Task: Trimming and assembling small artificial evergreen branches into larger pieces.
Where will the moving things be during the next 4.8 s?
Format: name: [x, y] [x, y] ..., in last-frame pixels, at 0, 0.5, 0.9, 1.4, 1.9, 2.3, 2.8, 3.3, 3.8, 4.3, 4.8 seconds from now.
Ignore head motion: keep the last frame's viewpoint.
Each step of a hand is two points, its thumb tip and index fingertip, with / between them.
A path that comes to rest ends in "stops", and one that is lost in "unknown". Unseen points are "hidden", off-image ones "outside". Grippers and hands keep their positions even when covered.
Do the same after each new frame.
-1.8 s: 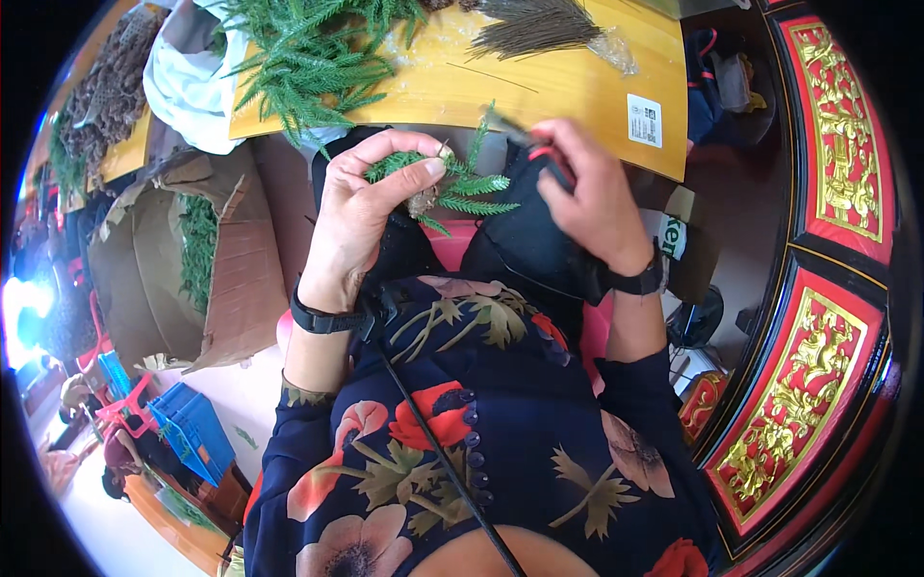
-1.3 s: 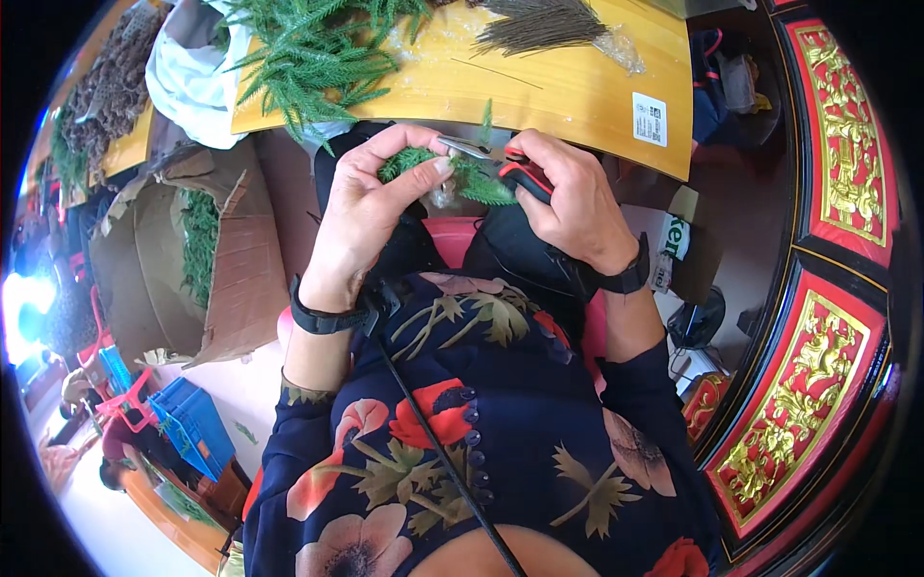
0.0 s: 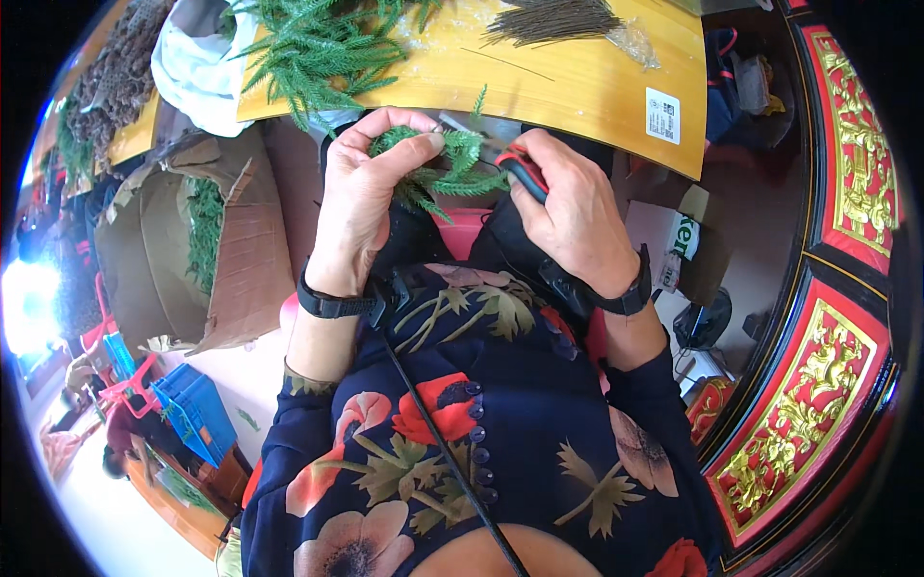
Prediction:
red and black needle-nose pliers: [507, 156] [492, 166] [488, 163] [489, 146] [436, 112] [434, 140] [438, 138] [436, 147] [447, 142] [445, 148] [467, 79]
artificial evergreen sprig with pine cone: [439, 163] [433, 144] [435, 144] [436, 144] [388, 154] [375, 139] [375, 131] [384, 138] [391, 140] [401, 149] [418, 148]
right hand: [519, 181]/[524, 158] [505, 190]/[517, 176] [490, 185]/[504, 176] [496, 167]/[508, 159] [474, 108]/[479, 95] [448, 164]/[462, 153] [440, 176]/[445, 172] [432, 188]/[424, 194] [437, 179]/[433, 185] [441, 175]/[444, 171] [434, 110]/[436, 120]

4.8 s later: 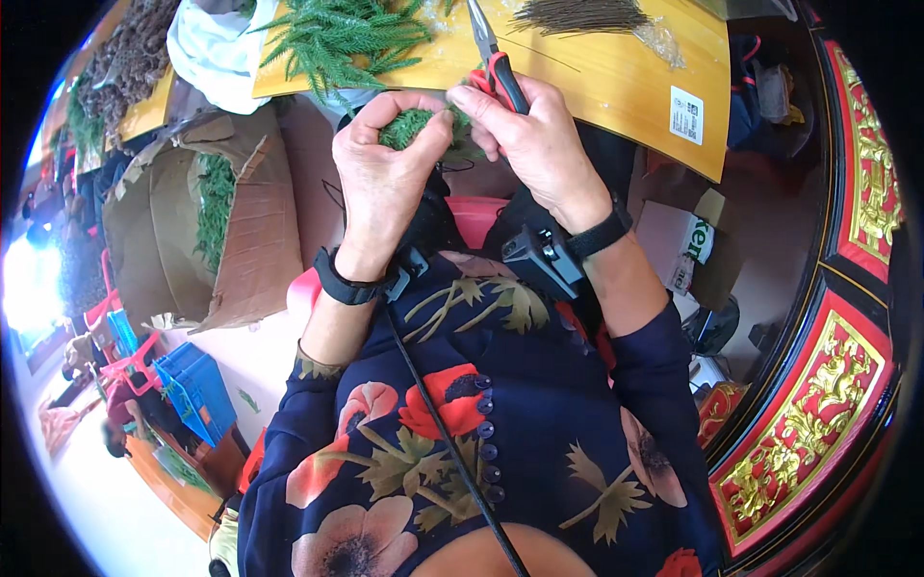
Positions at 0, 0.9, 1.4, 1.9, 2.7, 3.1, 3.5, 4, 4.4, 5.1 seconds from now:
red and black needle-nose pliers: [495, 63] [509, 113] [490, 149] [490, 153] [486, 155] [484, 156] [486, 153] [491, 152] [494, 154] [498, 137]
artificial evergreen sprig with pine cone: [440, 130] [430, 147] stops
right hand: [460, 92]/[460, 103] [486, 141]/[480, 144] [482, 185]/[475, 177] [482, 197]/[468, 190] [484, 199]/[478, 187] [489, 199]/[488, 183] [493, 194]/[496, 177] [496, 185]/[503, 166] [485, 203]/[475, 195] [502, 164]/[513, 133]

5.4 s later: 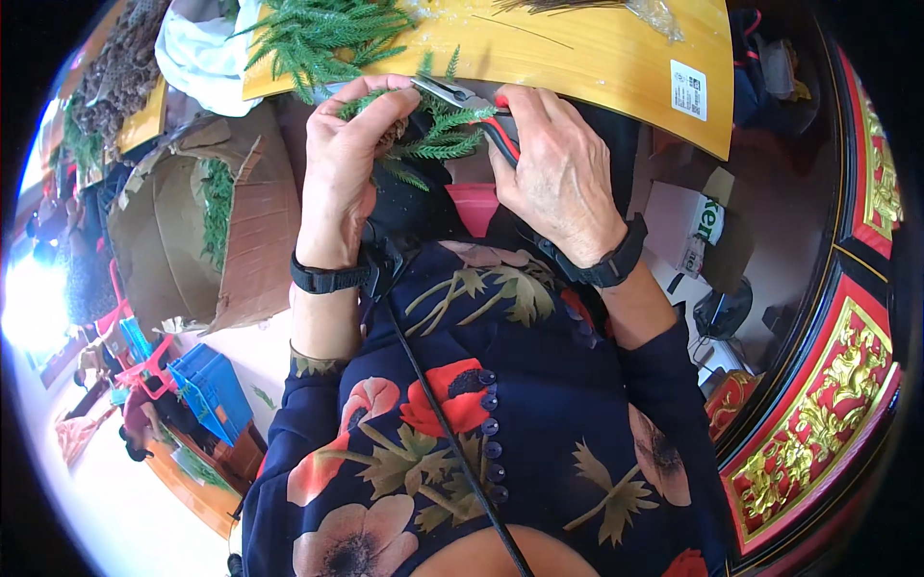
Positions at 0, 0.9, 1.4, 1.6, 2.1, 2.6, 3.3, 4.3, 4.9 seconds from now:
red and black needle-nose pliers: [491, 115] [449, 109] [443, 92] [437, 85] [429, 70] [427, 50] [451, 96] [464, 120] [468, 122]
artificial evergreen sprig with pine cone: [411, 130] [374, 134] [369, 129] [368, 127] [371, 131] [374, 115] [380, 120] [403, 123] [402, 130]
left hand: [405, 95]/[407, 87] [363, 99]/[363, 90] [353, 95]/[355, 88] [356, 93]/[356, 85] [343, 91]/[367, 87] [354, 91]/[359, 73] [373, 95]/[372, 80] [399, 105]/[396, 99] [404, 110]/[399, 105]
right hand: [503, 140]/[510, 102] [446, 137]/[462, 110] [452, 119]/[465, 85] [455, 109]/[464, 75] [465, 62]/[459, 38] [463, 72]/[456, 38] [452, 131]/[460, 112] [466, 163]/[479, 142] [478, 164]/[478, 137]

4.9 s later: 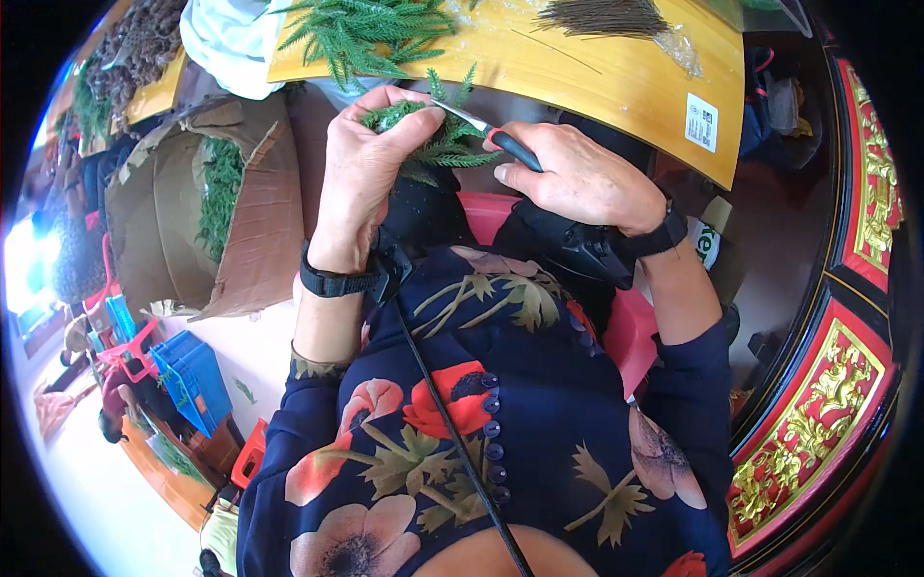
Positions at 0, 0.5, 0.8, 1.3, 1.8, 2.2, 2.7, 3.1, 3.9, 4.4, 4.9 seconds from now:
red and black needle-nose pliers: [494, 133] [493, 130] [494, 133] [499, 135] [504, 131] [557, 86] [518, 94] [544, 98] [544, 92] [550, 86] [537, 106]
artificial evergreen sprig with pine cone: [433, 133] [430, 133] [430, 135] [431, 136] [435, 131] [453, 121] [471, 145] [482, 140] [474, 144] [461, 154] [457, 148]
left hand: [438, 113]/[432, 107] [432, 105]/[427, 98] [432, 106]/[430, 100] [436, 111]/[433, 105] [423, 100]/[432, 86] [435, 100]/[448, 89] [472, 135]/[477, 120] [496, 134]/[502, 123] [478, 145]/[480, 136] [472, 149]/[477, 134] [456, 139]/[470, 110]
right hand: [501, 174]/[501, 149] [488, 165]/[497, 145] [484, 176]/[493, 166] [500, 165]/[515, 146] [497, 168]/[506, 149] [518, 122]/[526, 106] [491, 123]/[502, 90] [508, 109]/[517, 73] [503, 115]/[509, 103] [511, 111]/[499, 105] [507, 134]/[513, 127]

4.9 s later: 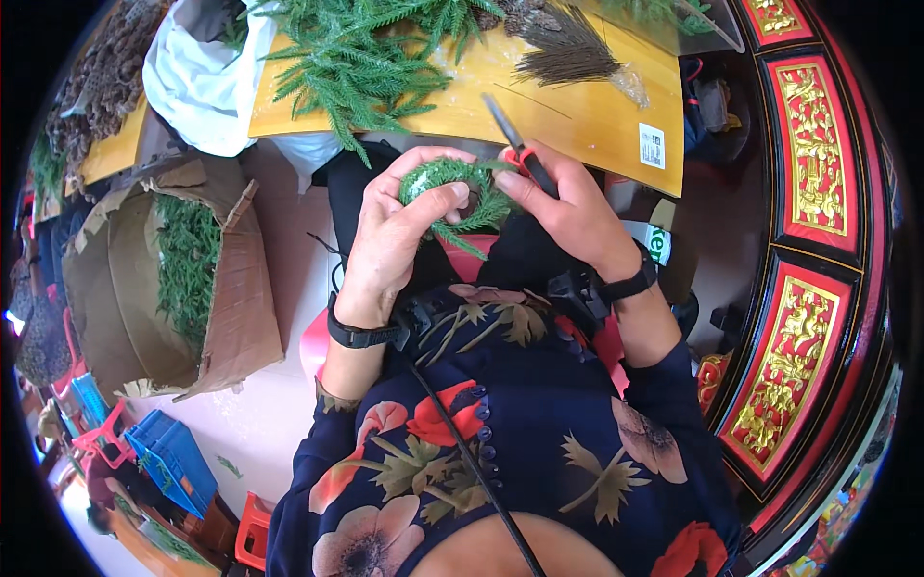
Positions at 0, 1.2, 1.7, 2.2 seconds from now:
red and black needle-nose pliers: [523, 154] [519, 185] stops
left hand: [463, 191]/[469, 163] [447, 184]/[460, 174] [446, 180]/[454, 176] [451, 176]/[461, 172]
right hand: [502, 181]/[501, 174] [518, 213]/[509, 184] [527, 208]/[517, 175] [532, 205]/[527, 182]

